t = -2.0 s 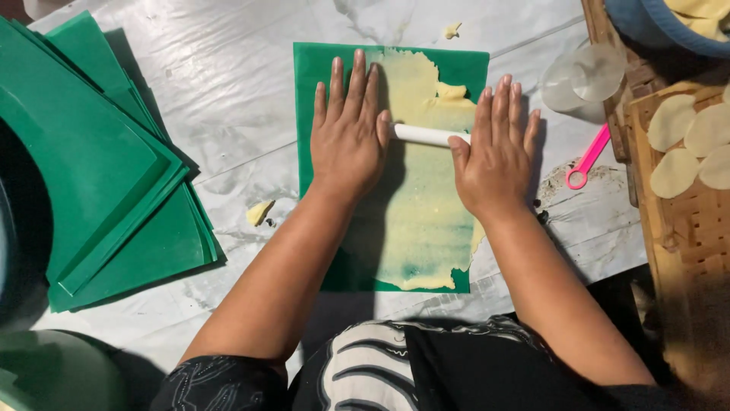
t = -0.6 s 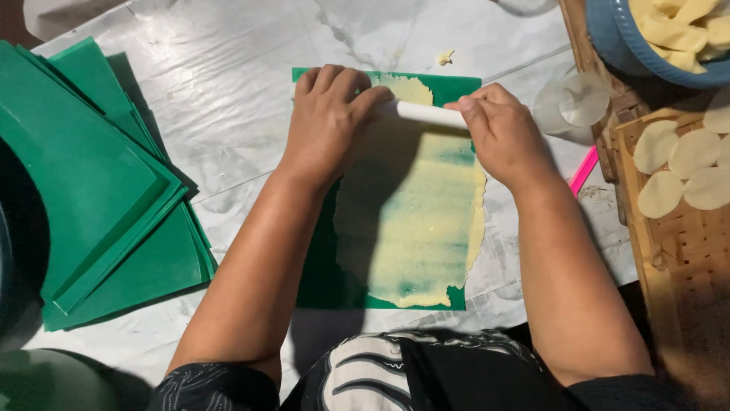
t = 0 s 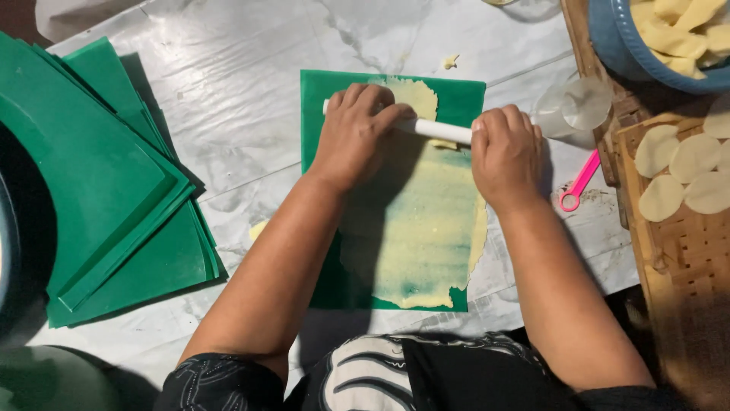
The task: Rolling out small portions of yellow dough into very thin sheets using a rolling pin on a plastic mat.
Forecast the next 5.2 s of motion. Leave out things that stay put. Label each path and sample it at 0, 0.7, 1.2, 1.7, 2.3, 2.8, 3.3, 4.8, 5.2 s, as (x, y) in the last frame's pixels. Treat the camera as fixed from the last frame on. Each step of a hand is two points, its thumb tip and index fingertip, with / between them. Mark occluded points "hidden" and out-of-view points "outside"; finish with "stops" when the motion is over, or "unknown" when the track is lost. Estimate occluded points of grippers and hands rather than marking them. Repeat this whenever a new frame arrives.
white rolling pin: (419, 127) (421, 122) (417, 124) (421, 111) (428, 152) (424, 128) (433, 118) (419, 126) (420, 95)
left hand: (395, 122)/(410, 114) (409, 106)/(403, 62) (401, 111)/(389, 67) (406, 78)/(394, 38) (396, 155)/(397, 135) (393, 74)/(384, 21) (398, 93)/(395, 49) (383, 90)/(362, 40) (385, 47)/(368, 3)
right hand: (480, 126)/(483, 129) (465, 120)/(490, 78) (457, 115)/(491, 76) (464, 90)/(495, 54) (473, 166)/(471, 135) (471, 98)/(493, 56) (474, 131)/(468, 102) (435, 146)/(471, 99) (450, 65)/(481, 23)

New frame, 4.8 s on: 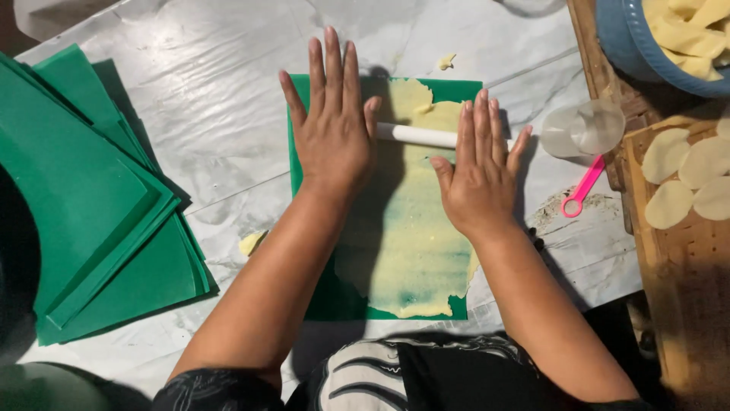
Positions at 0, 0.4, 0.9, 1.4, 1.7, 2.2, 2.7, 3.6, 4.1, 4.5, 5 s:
white rolling pin: (413, 135) (414, 99) (419, 98) (416, 116) (408, 102) (439, 45) (473, 28) (419, 92) (414, 92) (422, 100) (407, 115)
left hand: (373, 97)/(349, 44) (375, 49)/(356, 1) (378, 43)/outside (368, 45)/(381, 34) (356, 35)/(369, 25) outside (395, 89)/(397, 85) (376, 31)/outside (376, 39)/outside (359, 66)/(348, 25) (352, 67)/(332, 17)
right hand: (430, 155)/(467, 105) (445, 68)/(478, 21) (451, 65)/(483, 20) (458, 144)/(458, 121) (464, 116)/(468, 99) (511, 92)/(503, 59) (532, 106)/(531, 83) (453, 57)/(491, 10) (453, 59)/(475, 30) (465, 117)/(472, 97) (443, 88)/(467, 42)

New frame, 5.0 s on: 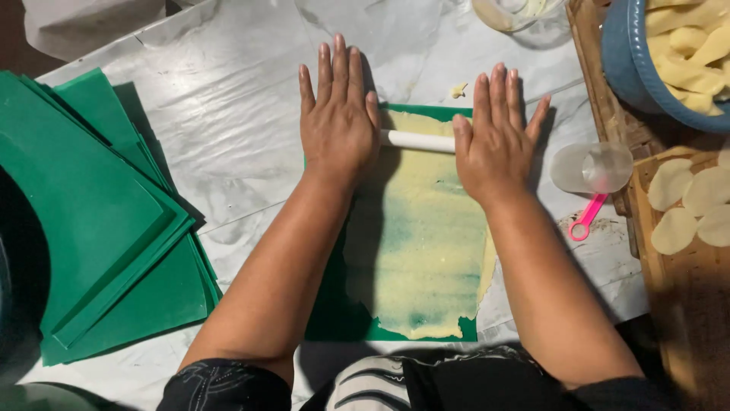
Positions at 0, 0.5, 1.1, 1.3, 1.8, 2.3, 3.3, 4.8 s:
white rolling pin: (422, 142) (423, 142) (433, 117) (438, 180) (430, 135) (428, 121) (417, 267) (414, 342)
left hand: (370, 95)/(352, 48) (373, 88)/(355, 42) (368, 45)/(348, 1) (397, 160)/(385, 114) (389, 80)/(376, 26) (342, 11)/(344, 24) (379, 241)/(364, 198) (376, 330)/(368, 288)
right hand: (459, 117)/(482, 74) (457, 127)/(482, 81) (473, 133)/(473, 116) (466, 193)/(463, 169) (468, 102)/(488, 55) (462, 144)/(466, 121) (449, 261)/(466, 220) (443, 346)/(463, 300)

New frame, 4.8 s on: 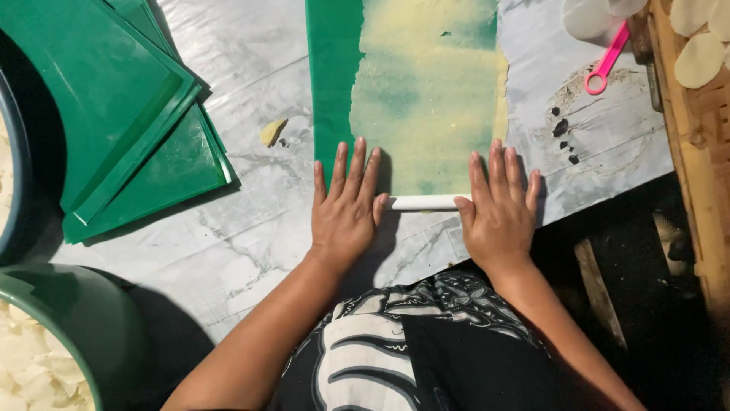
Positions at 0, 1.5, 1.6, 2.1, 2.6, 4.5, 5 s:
white rolling pin: (425, 202) (432, 89) (432, 72) (430, 46) (435, 12) (430, 73) (426, 80)
left hand: (387, 196)/(376, 152) (391, 50)/(374, 4) (387, 13)/outside (388, 11)/outside outside (414, 86)/(417, 58) (401, 99)/(406, 76)
right hand: (455, 199)/(473, 154) (458, 49)/(487, 2) (458, 19)/outside (449, 30)/outside (440, 1)/outside outside unknown

